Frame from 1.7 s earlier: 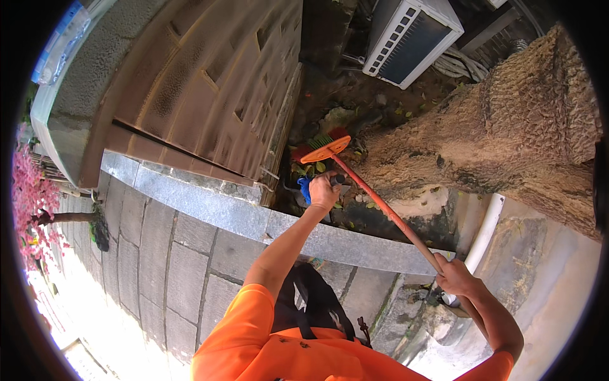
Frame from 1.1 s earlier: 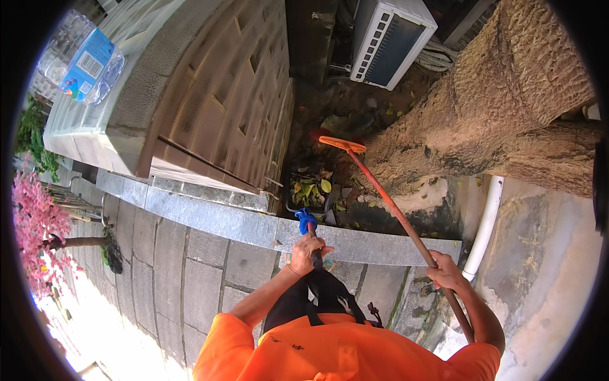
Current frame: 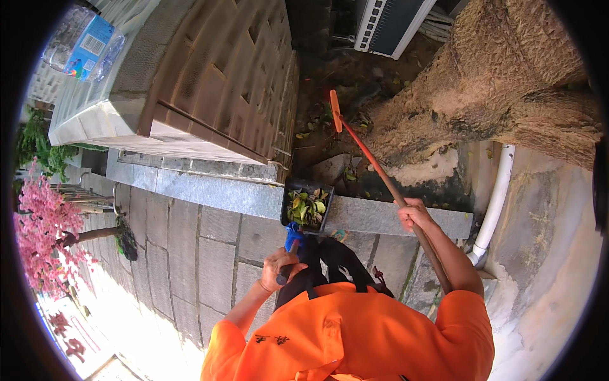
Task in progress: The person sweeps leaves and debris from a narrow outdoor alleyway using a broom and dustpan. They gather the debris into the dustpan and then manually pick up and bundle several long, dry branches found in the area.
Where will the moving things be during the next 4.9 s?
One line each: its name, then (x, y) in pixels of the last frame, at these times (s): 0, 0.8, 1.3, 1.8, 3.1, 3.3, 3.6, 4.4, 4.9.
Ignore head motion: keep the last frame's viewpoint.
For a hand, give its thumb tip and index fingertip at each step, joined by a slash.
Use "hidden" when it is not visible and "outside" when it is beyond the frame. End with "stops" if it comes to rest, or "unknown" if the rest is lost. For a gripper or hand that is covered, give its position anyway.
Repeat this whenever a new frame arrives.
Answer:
orange long-handled broom: (383, 174) (375, 202) (389, 170) (378, 178) (390, 179) (401, 182) (394, 184) (405, 195) (399, 193)
black long-handled dustpan: (307, 207) (310, 210) (309, 212) (310, 212) (315, 216) (313, 218) (315, 217) (345, 167) (334, 143)
left hand: (305, 265)/(297, 263) (301, 254)/(294, 255) (300, 256)/(294, 257) (294, 257)/(289, 258) (298, 252)/(294, 251) (300, 252)/(294, 252) (299, 245)/(293, 245) (351, 184)/(343, 185) (356, 157)/(354, 153)
right hand: (400, 212)/(394, 203) (399, 242)/(391, 233) (409, 215)/(402, 205) (395, 216)/(395, 214) (405, 217)/(409, 219) (420, 231)/(417, 225) (404, 221)/(403, 218) (409, 234)/(410, 234) (407, 240)/(405, 234)

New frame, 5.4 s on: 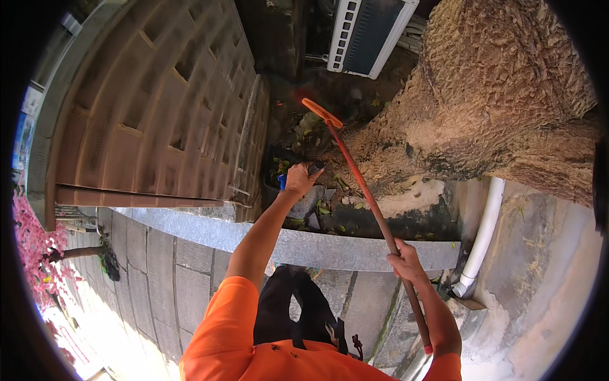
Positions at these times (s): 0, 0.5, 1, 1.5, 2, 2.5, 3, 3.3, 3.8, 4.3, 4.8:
orange long-handled broom: (372, 203) (360, 186) (355, 192) (351, 177) (347, 195) (345, 208) (350, 216) (356, 195) (361, 239) (369, 250) (371, 286)
black long-handled dustpan: (283, 168) (274, 171) (272, 170) (274, 168) (272, 168) (271, 173) (270, 174) (270, 173) (274, 174) (280, 193) (274, 220)
left hand: (321, 171)/(315, 167) (325, 176)/(322, 170) (326, 176)/(322, 170) (323, 177)/(320, 170) (323, 177)/(320, 172) (319, 179)/(319, 170) (318, 179)/(317, 169) (316, 179)/(316, 172) (307, 197)/(305, 191) (288, 248)/(280, 246) (277, 258)/(269, 256)
right hand: (389, 255)/(388, 242) (392, 234)/(388, 225) (391, 237)/(389, 229) (384, 212)/(381, 194) (382, 238)/(379, 232) (389, 256)/(384, 245) (391, 261)/(385, 251) (382, 240)/(381, 226) (402, 307)/(396, 291) (388, 339)/(388, 323) (372, 364)/(374, 355)

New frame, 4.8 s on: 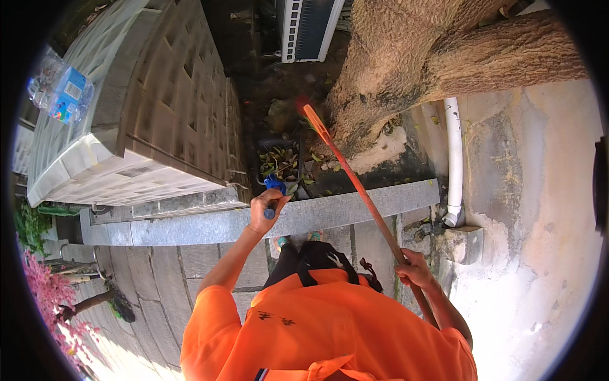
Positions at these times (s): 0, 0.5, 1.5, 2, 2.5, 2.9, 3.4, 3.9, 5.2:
orange long-handled broom: (367, 200) (365, 229) (380, 232) (382, 228) (380, 227) (379, 224) (388, 219) (375, 214) (339, 196)
black long-handled dustpan: (278, 167) (291, 208) (326, 255) (315, 240) (325, 237) (334, 234) (316, 200) (291, 153) (283, 150)
left hand: (288, 198)/(281, 198) (278, 242)/(273, 243) (300, 305)/(297, 307) (294, 288)/(289, 289) (303, 278)/(298, 277) (310, 273)/(305, 273) (294, 214)/(290, 216) (283, 163)/(279, 163) (271, 143)/(267, 146)
right hand: (397, 268)/(395, 260) (388, 275)/(382, 265) (406, 266)/(405, 263) (398, 253)/(398, 252) (402, 261)/(402, 259) (399, 259)/(397, 257) (411, 269)/(407, 264) (402, 280)/(398, 270) (361, 241)/(358, 230)

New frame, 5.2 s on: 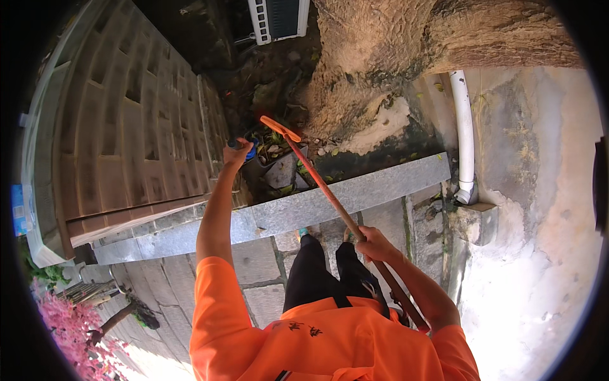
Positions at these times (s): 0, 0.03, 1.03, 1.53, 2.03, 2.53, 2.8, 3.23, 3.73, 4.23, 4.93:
orange long-handled broom: (332, 198) (329, 201) (404, 213) (463, 215) (491, 184) (467, 148) (477, 136) (481, 128) (500, 120) (490, 99) (471, 91)
black long-handled dustpan: (266, 149) (266, 148) (299, 183) (378, 200) (446, 168) (461, 141) (459, 132) (464, 127) (483, 103) (457, 87) (449, 77)
left hand: (252, 143)/(248, 146) (250, 142)/(246, 146) (244, 197)/(246, 199) (317, 224)/(315, 229) (414, 171)/(408, 177) (445, 141)/(441, 144) (443, 135)/(442, 138) (452, 129)/(448, 135) (476, 97)/(470, 102) (448, 75)/(444, 83) (441, 76)/(440, 83)
right hand: (361, 248)/(357, 235) (359, 250)/(355, 237) (430, 258)/(428, 253) (479, 258)/(476, 255) (494, 220)/(492, 217) (468, 189)/(469, 181) (486, 184)/(483, 174) (494, 172)/(488, 163) (512, 175)/(507, 164) (511, 160)/(505, 151) (491, 134)/(486, 128)

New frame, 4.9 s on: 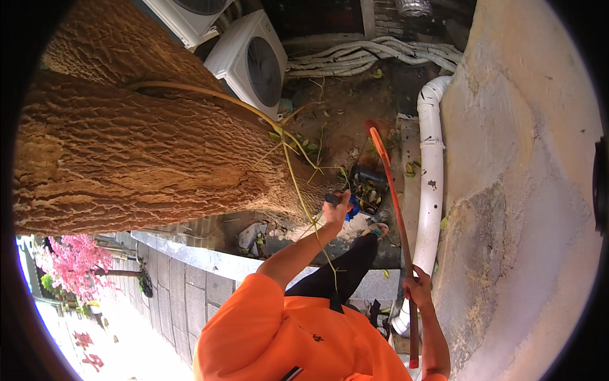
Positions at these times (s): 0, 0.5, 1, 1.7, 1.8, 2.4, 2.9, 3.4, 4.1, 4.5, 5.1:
orange long-handled broom: (398, 211) (401, 222) (412, 157) (398, 127) (395, 108) (359, 114) (371, 102) (369, 99) (372, 94) (392, 82) (402, 91)
black long-handled dustpan: (367, 190) (367, 190) (366, 156) (358, 153) (357, 153) (355, 146) (345, 145) stops
left hand: (345, 191)/(347, 198) (337, 183)/(339, 191) (341, 167)/(343, 174) (330, 169)/(334, 176) (329, 170)/(333, 177) (324, 175)/(329, 179) (328, 178)/(332, 182) (333, 184)/(333, 185) (334, 180)/(334, 181) (331, 179)/(333, 182) (336, 170)/(338, 174)
right hand: (406, 280)/(407, 268) (408, 283)/(411, 268) (432, 197)/(430, 187) (419, 138)/(414, 135) (421, 121)/(416, 119) (390, 100)/(389, 103) (396, 101)/(391, 102) (382, 86)/(383, 86) (391, 100)/(393, 101) (416, 88)/(421, 92) (443, 93)/(447, 98)

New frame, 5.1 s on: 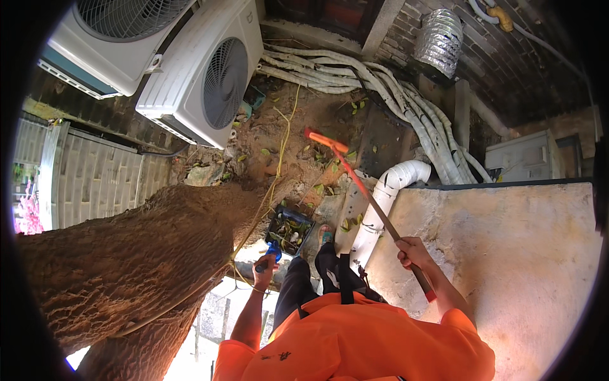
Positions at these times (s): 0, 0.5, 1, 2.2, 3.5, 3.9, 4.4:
orange long-handled broom: (364, 190) (356, 192) (358, 192) (378, 176) stops
black long-handled dustpan: (288, 230) (287, 233) (279, 238) hidden (287, 233) (292, 228) (291, 224)
long thin forked branch: (232, 258) (232, 258) (232, 258) (212, 270) (349, 140) (363, 125) (346, 182)
left hand: (273, 257)/(274, 257) (272, 257)/(273, 257) (273, 260)/(273, 258) (278, 255)/(277, 254) (278, 257)/(278, 258) (280, 262)/(280, 261) (277, 270)/(276, 267)
right hand: (396, 238)/(396, 244) (382, 232)/(386, 234) (385, 242)/(386, 242) (213, 283)/(199, 270) (344, 150)/(335, 148) (366, 156)/(362, 158) (355, 209)/(353, 204)

